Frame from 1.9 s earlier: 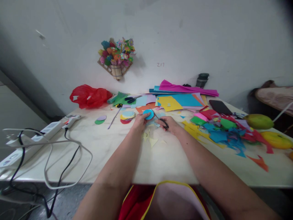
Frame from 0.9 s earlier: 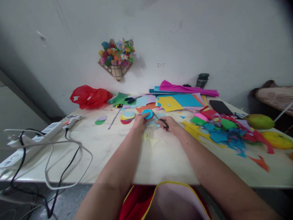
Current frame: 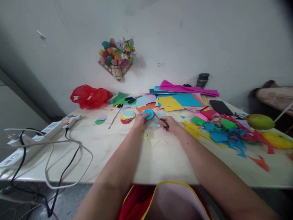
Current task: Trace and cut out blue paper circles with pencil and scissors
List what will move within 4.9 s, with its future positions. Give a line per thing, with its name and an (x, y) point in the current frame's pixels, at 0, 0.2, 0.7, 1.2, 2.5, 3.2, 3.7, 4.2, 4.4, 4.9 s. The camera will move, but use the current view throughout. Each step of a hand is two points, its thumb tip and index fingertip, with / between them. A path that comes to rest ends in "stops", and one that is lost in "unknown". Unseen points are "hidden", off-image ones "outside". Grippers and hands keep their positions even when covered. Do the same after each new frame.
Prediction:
right hand: (157, 121)/(160, 124) (157, 122)/(160, 124) (156, 122)/(160, 124) (157, 121)/(160, 124) (156, 122)/(160, 124) (156, 122)/(160, 124) (157, 121)/(159, 123) (161, 120)/(164, 117) (162, 121)/(164, 117) (162, 119)/(163, 120)

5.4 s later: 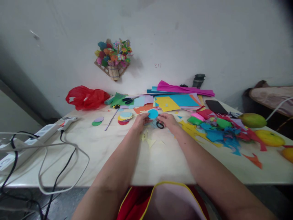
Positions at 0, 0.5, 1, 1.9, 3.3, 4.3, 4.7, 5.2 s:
black-handled scissors: (158, 123) (158, 123) (158, 123) (158, 123) (158, 120) (169, 117) (169, 118) (173, 117)
bright blue paper circle: (153, 114) (156, 114) (160, 112) (162, 110) (143, 111) (153, 118) (148, 117) (146, 114)
pale blue paper circle: hidden (154, 117) (138, 110) (127, 113) stops
left hand: (149, 113)/(151, 114) (151, 114)/(154, 116) (142, 110)/(142, 112) (138, 113)/(138, 112) (140, 111)/(140, 114) (151, 115)/(149, 118) (146, 114)/(145, 115) (146, 111)/(143, 114)
right hand: (157, 117)/(156, 117) (157, 116)/(156, 114) (161, 114)/(159, 112) (162, 118)/(162, 109) (157, 124)/(158, 118) (168, 117)/(169, 115) (168, 117)/(167, 118) (170, 111)/(168, 115)

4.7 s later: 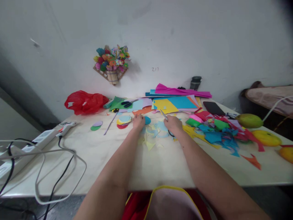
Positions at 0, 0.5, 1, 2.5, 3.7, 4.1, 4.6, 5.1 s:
bright blue paper circle: (146, 120) (145, 117) (146, 116) (155, 118) stops
pale blue paper sheet: (161, 126) (161, 126) (161, 126) (161, 117) stops
left hand: (145, 118)/(144, 118) (144, 114)/(142, 117) (145, 113)/(143, 116) (152, 115)/(152, 115) unknown
right hand: (166, 119)/(166, 120) (168, 113)/(166, 118) unknown

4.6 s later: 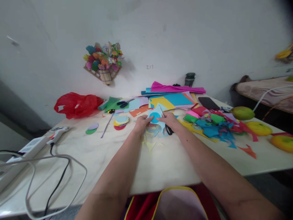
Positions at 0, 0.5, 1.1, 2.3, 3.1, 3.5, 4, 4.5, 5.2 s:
black-handled scissors: (166, 123) (166, 124) (169, 117) hidden (157, 120) (157, 121) (156, 121) (156, 120) (160, 119)
bright blue paper circle: (155, 117) (155, 117) (149, 115) (140, 112) (138, 112) (138, 113) (143, 113) stops
pale blue paper sheet: (157, 115) (157, 115) (152, 111) (140, 108) (136, 108) (137, 108) (143, 108) (144, 110) (144, 110)
left hand: (154, 117)/(153, 118) (154, 117)/(154, 117) (150, 115)/(149, 114) (142, 112)/(140, 113) (138, 112)/(136, 113) (138, 112)/(136, 113) (143, 112)/(141, 113) (145, 112)/(144, 113) (145, 113)/(144, 112)
right hand: (157, 119)/(163, 120) (157, 119)/(161, 120) (166, 106)/(162, 111) unknown

